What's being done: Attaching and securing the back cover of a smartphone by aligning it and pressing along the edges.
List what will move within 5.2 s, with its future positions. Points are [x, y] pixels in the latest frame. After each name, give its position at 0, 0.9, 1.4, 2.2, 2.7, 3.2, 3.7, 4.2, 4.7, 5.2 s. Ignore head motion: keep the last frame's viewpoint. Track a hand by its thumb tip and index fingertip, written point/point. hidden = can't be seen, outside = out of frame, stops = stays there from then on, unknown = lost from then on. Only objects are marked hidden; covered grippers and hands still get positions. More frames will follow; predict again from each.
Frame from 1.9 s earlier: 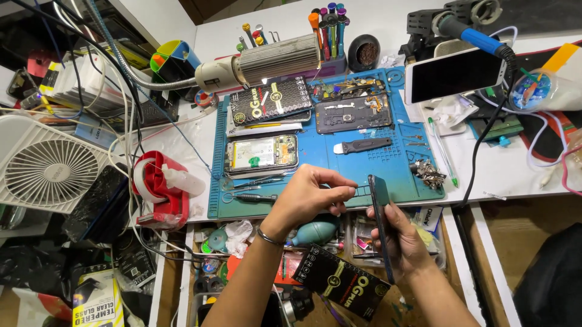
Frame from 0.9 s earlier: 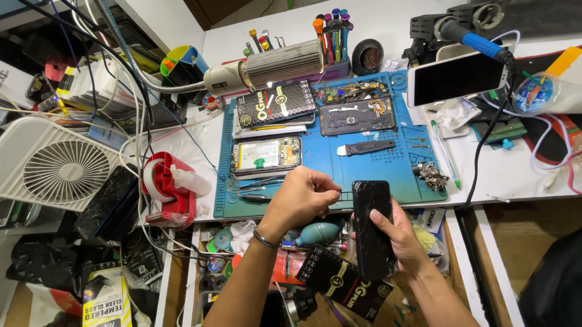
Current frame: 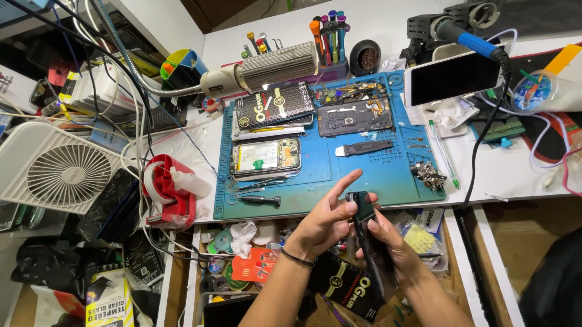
dark blue Vivo phone with cracked screen: [371, 242] [375, 225] [363, 217] [382, 205] [379, 207] [379, 206] [377, 208] [377, 209] [373, 210] [366, 219]
small strip of clear tape: hidden hidden hidden hidden hidden hidden hidden [160, 216] [150, 217] [232, 218]
left hand: [353, 207]/[360, 173] [337, 222]/[343, 211] [330, 226]/[332, 216] [138, 209]/[154, 214] [148, 213]/[150, 216] [139, 230]/[152, 228] [140, 209]/[144, 217] [159, 221]/[157, 213] [158, 220]/[138, 203] [215, 243]/[185, 218]
right hand: [368, 222]/[353, 203] [365, 231]/[366, 220] [371, 218]/[372, 201] [379, 203]/[386, 194] [374, 205]/[373, 194] [375, 204]/[382, 200] [371, 207]/[376, 195] [371, 209]/[386, 197] [369, 211]/[392, 203] [360, 221]/[357, 205]

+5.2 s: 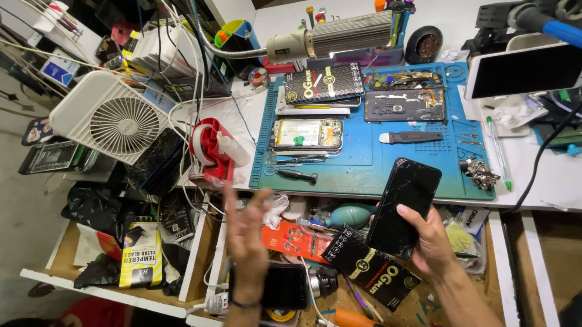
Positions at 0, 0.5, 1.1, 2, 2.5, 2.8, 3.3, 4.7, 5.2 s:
dark blue Vivo phone with cracked screen: [404, 208] [406, 210] [405, 214] [410, 210] [407, 211] [408, 212] [409, 216] [376, 248] [405, 210]
small strip of clear tape: [272, 188] [388, 202] [388, 207] [378, 202] [387, 207] [387, 207] [387, 212] hidden hidden
left hand: [256, 207]/[228, 182] [373, 240]/[346, 201] [382, 249]/[359, 216] [370, 200]/[369, 200] [379, 205]/[379, 207] [380, 204]/[380, 208] [380, 208]/[379, 211] [360, 227]/[351, 230] [344, 246]/[338, 231]
right hand: [399, 209]/[395, 194] [392, 211]/[395, 195] [389, 212]/[396, 202] [386, 202]/[400, 196] [388, 207]/[401, 201] [383, 209]/[398, 201] [384, 212]/[397, 203] [368, 244]/[354, 240] [397, 208]/[383, 203]

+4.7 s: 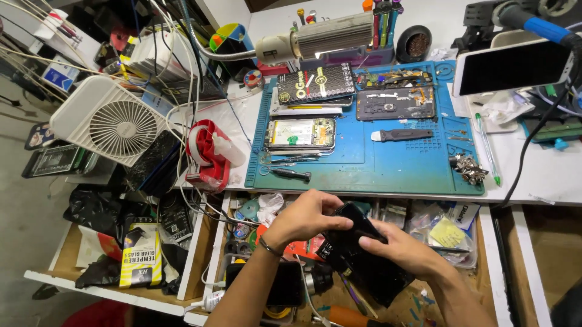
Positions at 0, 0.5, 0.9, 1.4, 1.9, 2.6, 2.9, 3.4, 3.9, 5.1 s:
dark blue Vivo phone with cracked screen: [368, 243] [397, 207] [398, 204] [397, 206] [398, 205] [397, 206] [396, 206] [387, 210] [384, 215] [392, 215]
small strip of clear tape: hidden hidden hidden hidden hidden hidden [193, 175] [191, 175] hidden [370, 211]
left hand: [352, 223]/[343, 226] [337, 241]/[331, 227] [192, 161]/[201, 173] [187, 179]/[187, 181] [189, 186]/[196, 186] [166, 177]/[175, 178] [189, 180]/[188, 172] [192, 182]/[187, 167] [232, 205]/[200, 180] [356, 237]/[325, 201]
right hand: [359, 239]/[347, 236] [389, 205]/[377, 200] [392, 205]/[379, 195] [392, 205]/[375, 203] [393, 204]/[377, 204] [392, 206]/[381, 195] [391, 207]/[379, 202] [378, 211]/[368, 216] [414, 198]/[370, 199] [375, 215]/[376, 206]

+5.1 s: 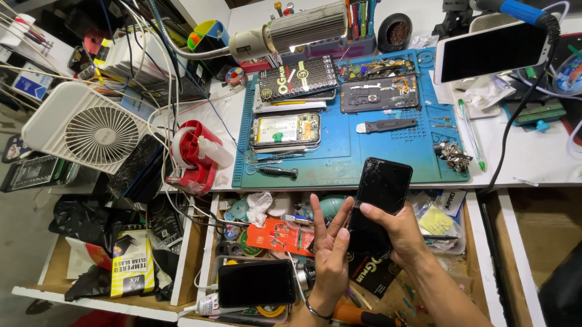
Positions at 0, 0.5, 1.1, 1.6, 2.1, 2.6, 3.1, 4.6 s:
dark blue Vivo phone with cracked screen: [379, 207] [374, 212] [371, 210] [373, 211] stops
small strip of clear tape: [356, 204] [350, 209] [346, 213] [349, 213] [351, 214] [354, 220] [344, 214] [351, 214]
left hand: [343, 231]/[311, 198] [343, 205]/[344, 200] [341, 202]/[342, 206] [344, 205]/[344, 209] [345, 206]/[346, 210] [350, 215]/[353, 220] [339, 208]/[341, 212] [350, 207]/[350, 214]
right hand: [362, 208]/[364, 199] [353, 213]/[357, 201] [350, 219]/[358, 210] [350, 217]/[358, 208] [351, 214]/[356, 202] [360, 222]/[358, 208] [361, 206]/[355, 208] [348, 214]/[357, 207]

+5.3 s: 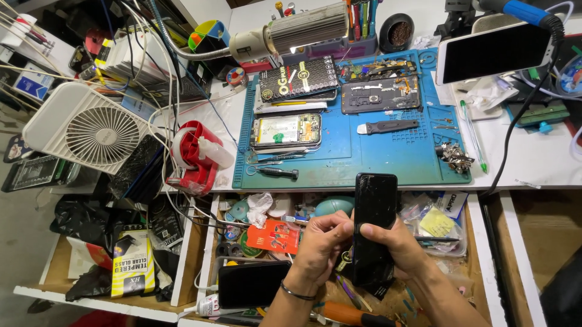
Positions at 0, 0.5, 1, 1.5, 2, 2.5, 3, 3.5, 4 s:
dark blue Vivo phone with cracked screen: [375, 228] [369, 223] [370, 219] [343, 209] [358, 201] [360, 195] stops
left hand: [351, 224]/[349, 233] [342, 210]/[340, 194] [359, 215]/[352, 209] [333, 218]/[303, 158] [330, 198]/[309, 171] [347, 166]/[329, 134] [531, 180]/[536, 184] [535, 164]/[541, 169] outside
right hand: [363, 229]/[354, 222] [373, 210]/[354, 208] [424, 196]/[360, 193] [428, 182]/[352, 196] [383, 204]/[338, 222] [365, 194]/[359, 184] [360, 192]/[360, 188] [370, 190]/[366, 181] [367, 193]/[359, 183]

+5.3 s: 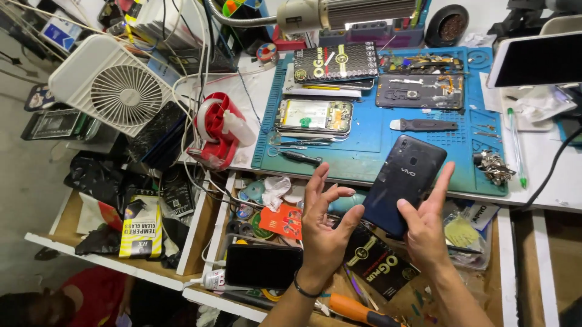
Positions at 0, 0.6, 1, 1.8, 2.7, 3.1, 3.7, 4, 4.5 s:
dark blue Vivo phone with cracked screen: [404, 185] [405, 187] [407, 187] [407, 188] [411, 186] [411, 169] [411, 191] [401, 193] [407, 189]
small white chip-like piece: [351, 193] [393, 196] [392, 196] [394, 196] [398, 194] [408, 200] [427, 212] [411, 209] [400, 199]
left hand: [360, 206]/[355, 196] [354, 214]/[393, 194] [355, 217]/[391, 193] [359, 217]/[387, 195] [394, 196]/[394, 196] [475, 202]/[487, 194] [416, 213]/[389, 186] [402, 209]/[375, 188] [390, 199]/[377, 178]
right hand: [402, 198]/[453, 162] [390, 205]/[387, 196] [392, 201]/[387, 198] [392, 200]/[385, 202] [395, 199]/[388, 199] [392, 192]/[390, 207] [417, 193]/[397, 207] [404, 201]/[393, 214] [399, 197]/[394, 204]

